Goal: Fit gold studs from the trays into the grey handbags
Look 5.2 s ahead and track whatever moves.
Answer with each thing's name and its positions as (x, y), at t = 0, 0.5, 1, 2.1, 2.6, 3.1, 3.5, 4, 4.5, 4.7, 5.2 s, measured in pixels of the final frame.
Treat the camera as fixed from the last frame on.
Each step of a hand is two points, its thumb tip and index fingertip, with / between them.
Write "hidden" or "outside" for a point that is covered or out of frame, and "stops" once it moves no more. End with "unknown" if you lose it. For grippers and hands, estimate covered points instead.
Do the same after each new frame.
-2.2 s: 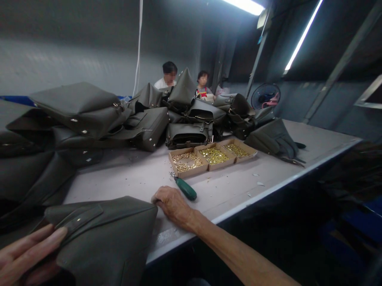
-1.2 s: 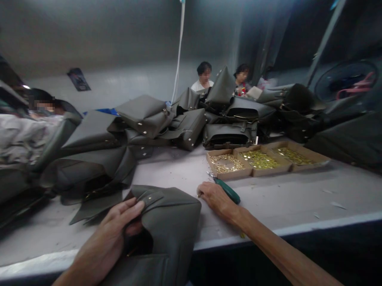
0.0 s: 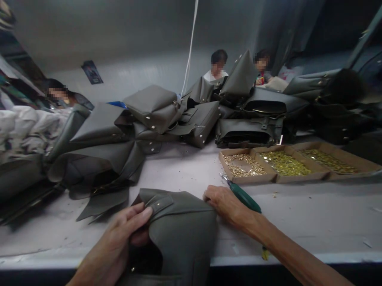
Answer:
grey handbag: (176, 241) (163, 247) (155, 254) (158, 252) (161, 253) (169, 251) (170, 251) (169, 251) (174, 247) (173, 248) (176, 245)
gold stud cap: hidden hidden (156, 193) hidden hidden hidden hidden hidden hidden (163, 191) (164, 192)
left hand: (156, 210)/(153, 219) (154, 205)/(155, 212) (147, 204)/(153, 208) (152, 198)/(157, 205) (153, 200)/(158, 204) (158, 197)/(161, 202) (157, 199)/(161, 202) (157, 198)/(161, 203) (160, 198)/(163, 203) stops
right hand: (210, 199)/(207, 206) (176, 190)/(177, 194) (161, 193)/(158, 199) (158, 194)/(157, 201) (159, 193)/(155, 200) (163, 191)/(163, 194) (158, 191)/(167, 187) (162, 191)/(167, 193) (159, 190)/(169, 191) (160, 186)/(164, 187) (165, 189)/(170, 190)

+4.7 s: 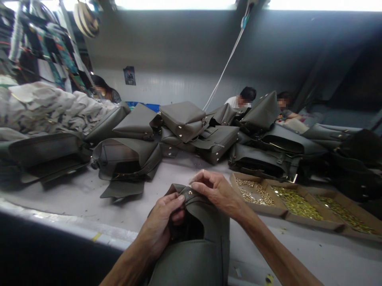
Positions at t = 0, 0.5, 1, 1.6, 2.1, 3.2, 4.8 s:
grey handbag: (194, 242) (195, 241) (200, 243) (199, 243) (196, 269) (202, 268) (221, 268)
gold stud cap: (190, 192) (191, 193) (191, 195) (195, 196) (198, 198) (209, 197) hidden
left hand: (189, 196)/(185, 203) (191, 195)/(187, 202) (191, 199)/(184, 207) (195, 200)/(191, 204) (201, 203)/(192, 207) (205, 186)/(198, 200) (161, 230)/(176, 236)
right hand: (189, 187)/(191, 189) (188, 191)/(194, 193) (190, 187)/(196, 190) (193, 195)/(197, 195) (192, 187)/(202, 189) (164, 277)/(176, 272) unknown

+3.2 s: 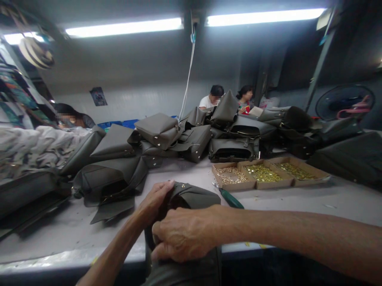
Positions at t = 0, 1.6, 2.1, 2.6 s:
grey handbag: (185, 237) (198, 231) (191, 230) (183, 201)
left hand: (180, 179)/(178, 192) (148, 221)/(162, 221) (143, 208)/(160, 205) (145, 191)/(157, 178)

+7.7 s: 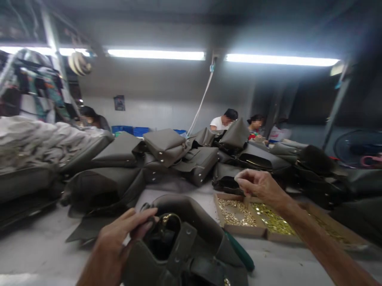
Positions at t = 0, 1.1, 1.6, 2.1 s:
grey handbag: hidden (151, 259) (165, 280) (176, 277)
right hand: (236, 180)/(236, 183) (131, 266)/(116, 257) unknown

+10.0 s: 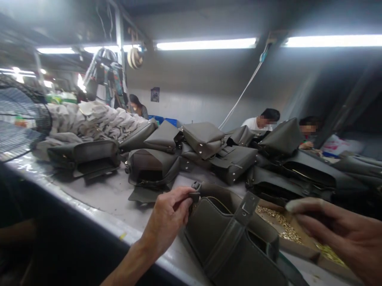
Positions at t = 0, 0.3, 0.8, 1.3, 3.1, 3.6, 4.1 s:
grey handbag: (233, 238) (223, 239) (216, 241) (219, 241) (217, 232) (219, 234) (221, 231)
gold stud: hidden (208, 180) (193, 199) hidden hidden hidden hidden
left hand: (192, 198)/(198, 192) (187, 202)/(196, 195) (184, 210)/(191, 197) (187, 208)/(196, 200) (187, 201)/(195, 198) (189, 202)/(197, 205) (191, 200)/(199, 205)

